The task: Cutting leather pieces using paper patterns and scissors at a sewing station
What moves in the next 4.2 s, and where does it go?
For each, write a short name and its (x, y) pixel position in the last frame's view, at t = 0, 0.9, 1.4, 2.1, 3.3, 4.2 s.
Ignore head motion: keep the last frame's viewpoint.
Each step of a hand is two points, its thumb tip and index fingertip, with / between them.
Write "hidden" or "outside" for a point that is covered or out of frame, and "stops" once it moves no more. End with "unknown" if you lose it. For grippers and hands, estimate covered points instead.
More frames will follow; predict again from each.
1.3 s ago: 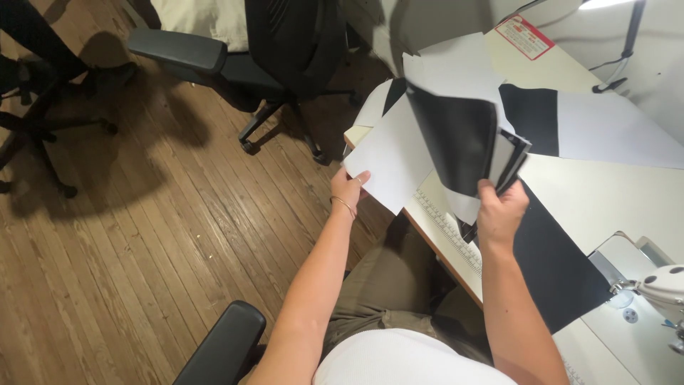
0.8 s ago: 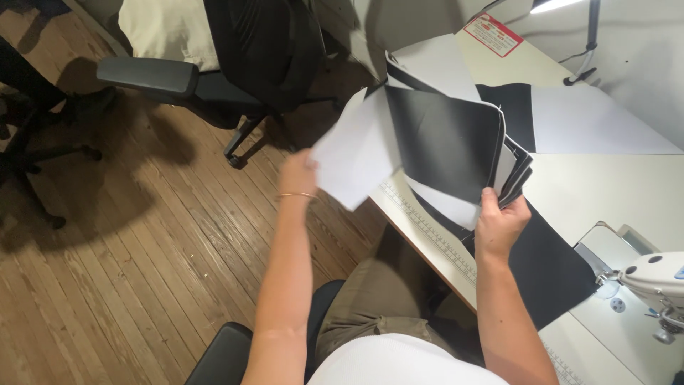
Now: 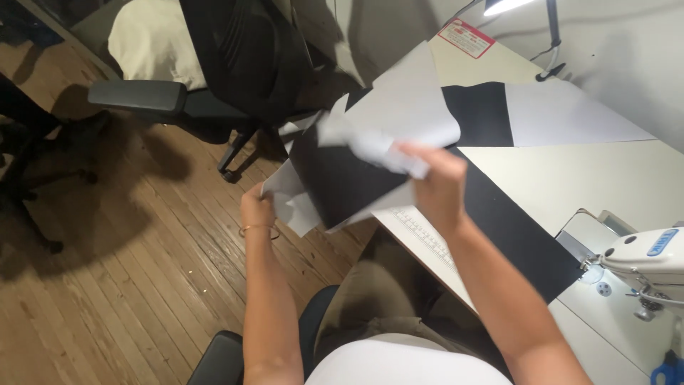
stack of black and white leather pieces: (358, 171) (500, 85) (502, 78) (456, 38) (523, 84) (523, 84)
long white pattern piece: (294, 198) (258, 172) (286, 174) (266, 176) (393, 184) (508, 114)
left hand: (269, 196)/(274, 186) (174, 185)/(179, 183) (213, 179)/(219, 174) (180, 192)/(187, 187) (312, 159)/(310, 162) (422, 141)/(425, 128)
right hand: (415, 158)/(395, 152) (541, 147)/(559, 146) (492, 132)/(492, 118) (489, 71)/(495, 74) (495, 208)/(503, 189) (586, 171)/(591, 169)

